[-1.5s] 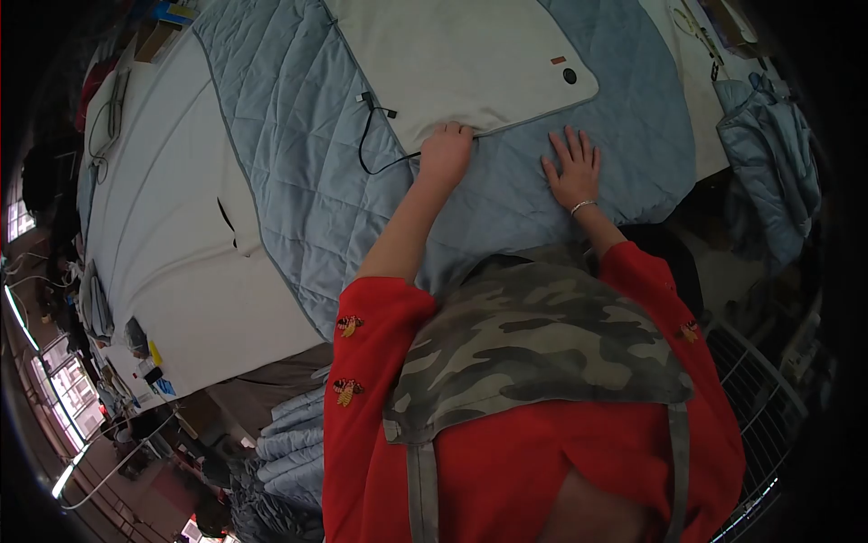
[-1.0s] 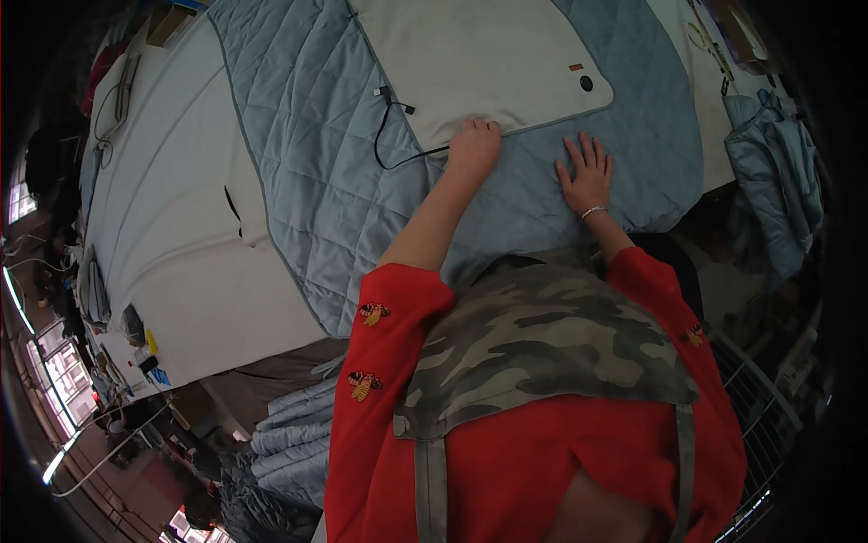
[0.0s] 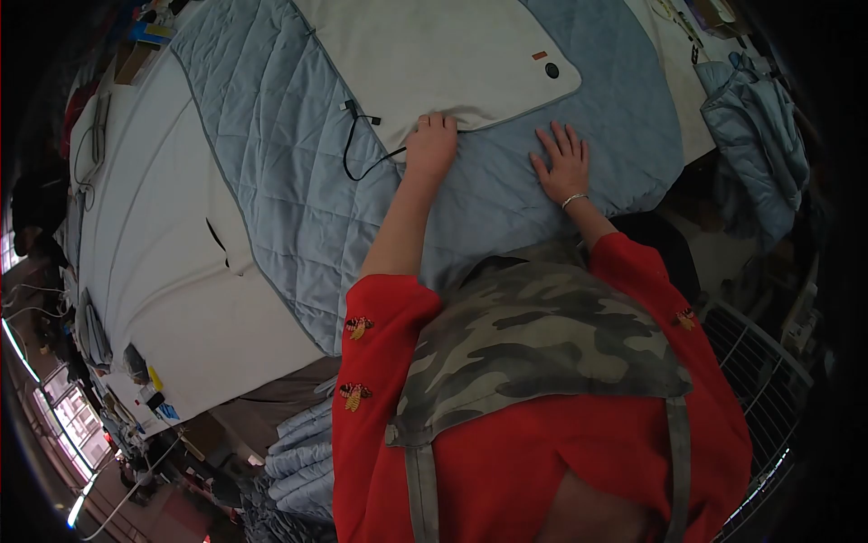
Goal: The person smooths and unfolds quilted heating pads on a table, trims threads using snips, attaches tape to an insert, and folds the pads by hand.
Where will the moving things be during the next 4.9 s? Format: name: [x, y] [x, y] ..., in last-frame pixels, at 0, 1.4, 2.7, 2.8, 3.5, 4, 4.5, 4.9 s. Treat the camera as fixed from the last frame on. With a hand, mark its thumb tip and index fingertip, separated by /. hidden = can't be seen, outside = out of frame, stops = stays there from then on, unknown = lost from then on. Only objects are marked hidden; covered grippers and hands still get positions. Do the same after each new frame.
left hand: [443, 133]/[445, 126] [411, 156]/[392, 132] [491, 183]/[466, 148] [503, 169]/[475, 134] [495, 157]/[462, 136] [486, 128]/[454, 118] [480, 189]/[455, 155] [498, 183]/[487, 141]
right hand: [534, 155]/[541, 132] [535, 155]/[541, 130] [548, 158]/[557, 132] stops

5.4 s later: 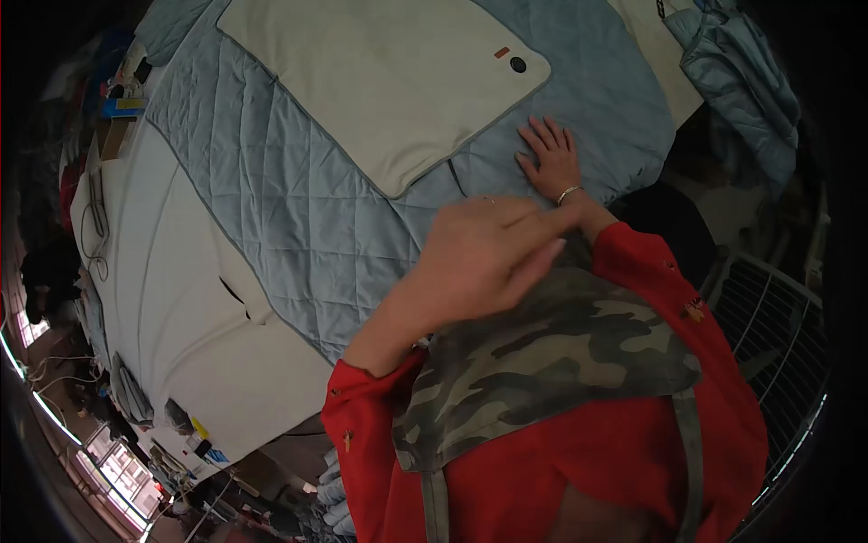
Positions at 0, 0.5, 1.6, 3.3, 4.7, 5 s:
left hand: [547, 243]/[575, 211] [614, 509]/[670, 500] [419, 204]/[413, 191] outside outside outside

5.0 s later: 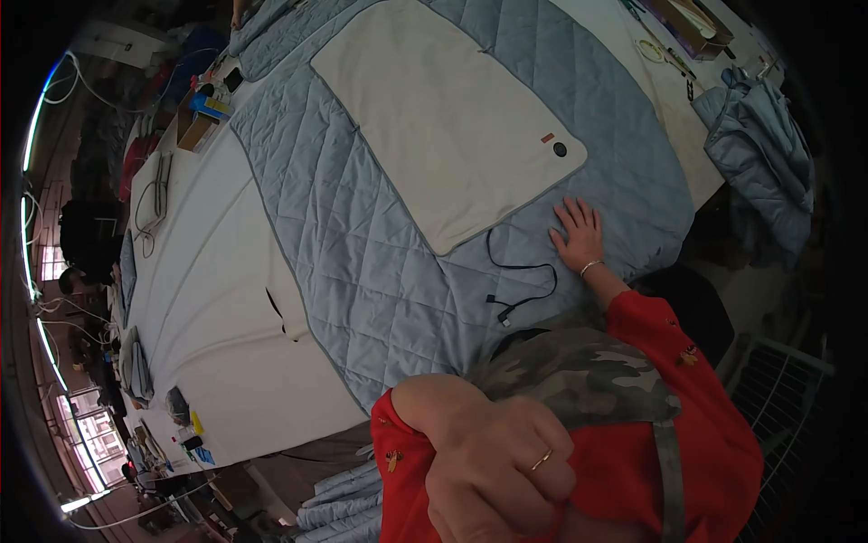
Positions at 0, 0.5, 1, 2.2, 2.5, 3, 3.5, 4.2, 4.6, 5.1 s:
blue quilted heating pad with cream panel and cable: [457, 181] [457, 181] [457, 181] [552, 220] [598, 261] [750, 330] [473, 39] [394, 2] [418, 143] hidden
left hand: outside outside outside [507, 363]/[504, 354] [471, 369]/[476, 367] [495, 391]/[499, 399] [487, 371]/[494, 362] [444, 312]/[446, 308] [426, 328]/[438, 318] [297, 467]/[280, 418]

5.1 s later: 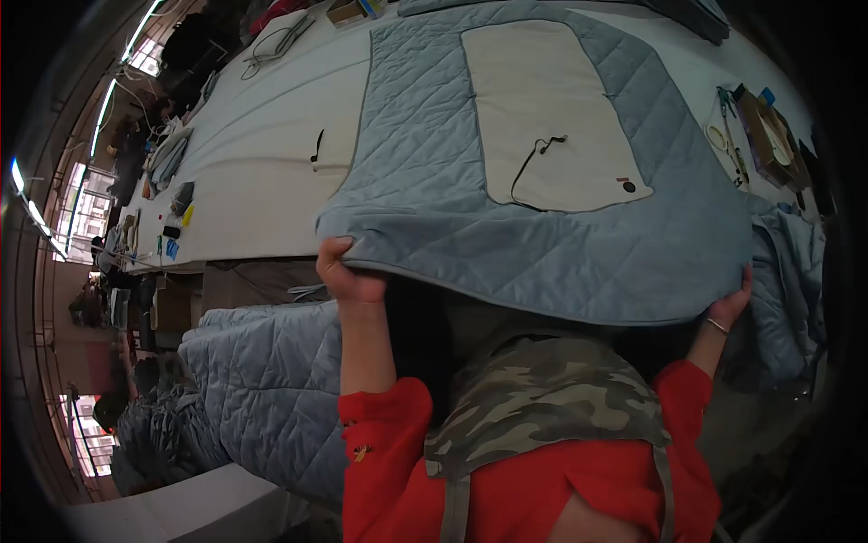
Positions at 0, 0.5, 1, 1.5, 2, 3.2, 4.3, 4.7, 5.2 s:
blue quilted heating pad with cream panel and cable: [536, 176] [558, 197] [548, 67] [497, 16] [484, 62] [503, 59] [530, 60] [516, 16] [507, 35]
left hand: [349, 238]/[357, 209] [257, 284]/[284, 230] [255, 144]/[277, 130] outside [424, 121]/[405, 116] [345, 142]/[336, 146] [525, 43]/[510, 33] [522, 47]/[508, 40] [521, 47]/[507, 39]
right hand: [746, 265]/[732, 248] [797, 351]/[801, 343] [789, 169]/[785, 162] outside [599, 76]/[602, 68] [669, 124]/[683, 137] [628, 32]/[637, 35] [569, 23]/[570, 30] [555, 4]/[562, 10]

